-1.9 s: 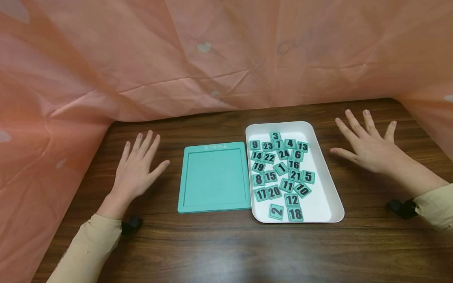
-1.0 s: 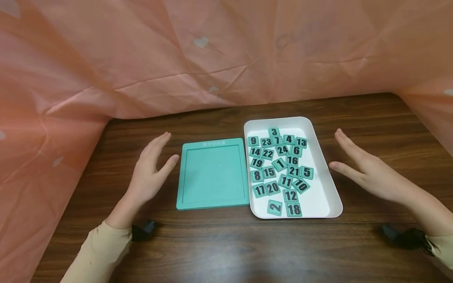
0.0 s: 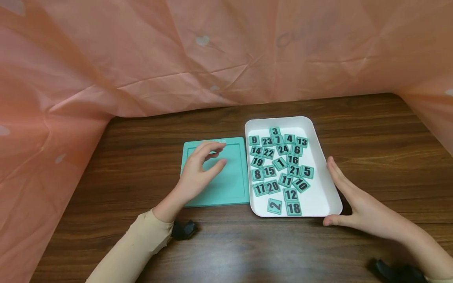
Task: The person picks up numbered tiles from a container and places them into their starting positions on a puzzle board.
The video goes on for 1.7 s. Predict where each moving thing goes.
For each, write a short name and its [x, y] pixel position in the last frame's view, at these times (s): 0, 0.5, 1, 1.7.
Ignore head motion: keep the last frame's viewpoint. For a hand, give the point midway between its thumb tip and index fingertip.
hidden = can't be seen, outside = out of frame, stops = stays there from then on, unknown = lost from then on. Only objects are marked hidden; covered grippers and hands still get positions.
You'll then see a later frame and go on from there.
left hand: [230, 153] [251, 155] [273, 160] [287, 156]

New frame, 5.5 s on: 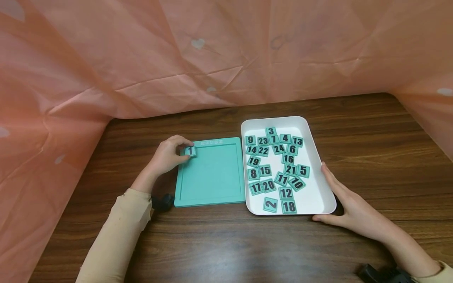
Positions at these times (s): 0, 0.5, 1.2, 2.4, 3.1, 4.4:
left hand: [196, 151] [194, 151] [195, 152] [198, 148] [232, 148] [280, 164]

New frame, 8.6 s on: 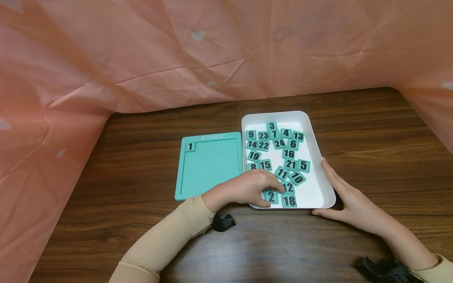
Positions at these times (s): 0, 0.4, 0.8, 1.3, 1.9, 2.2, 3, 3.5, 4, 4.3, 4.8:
teal number 2 tile: [271, 197] [271, 196] [273, 193] [266, 179] [222, 149] [209, 147] [200, 146] stops
left hand: [282, 200] [282, 199] [284, 196] [275, 179] [232, 149] [218, 146] [208, 145] [208, 145] [215, 131] [240, 121] unknown

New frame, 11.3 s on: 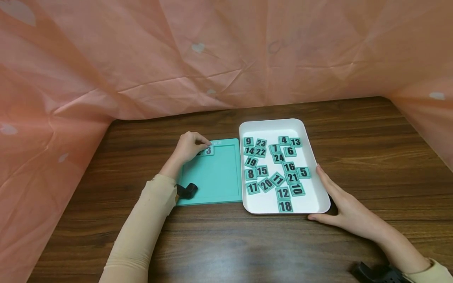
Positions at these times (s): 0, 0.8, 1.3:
left hand: [213, 145] [220, 133] unknown

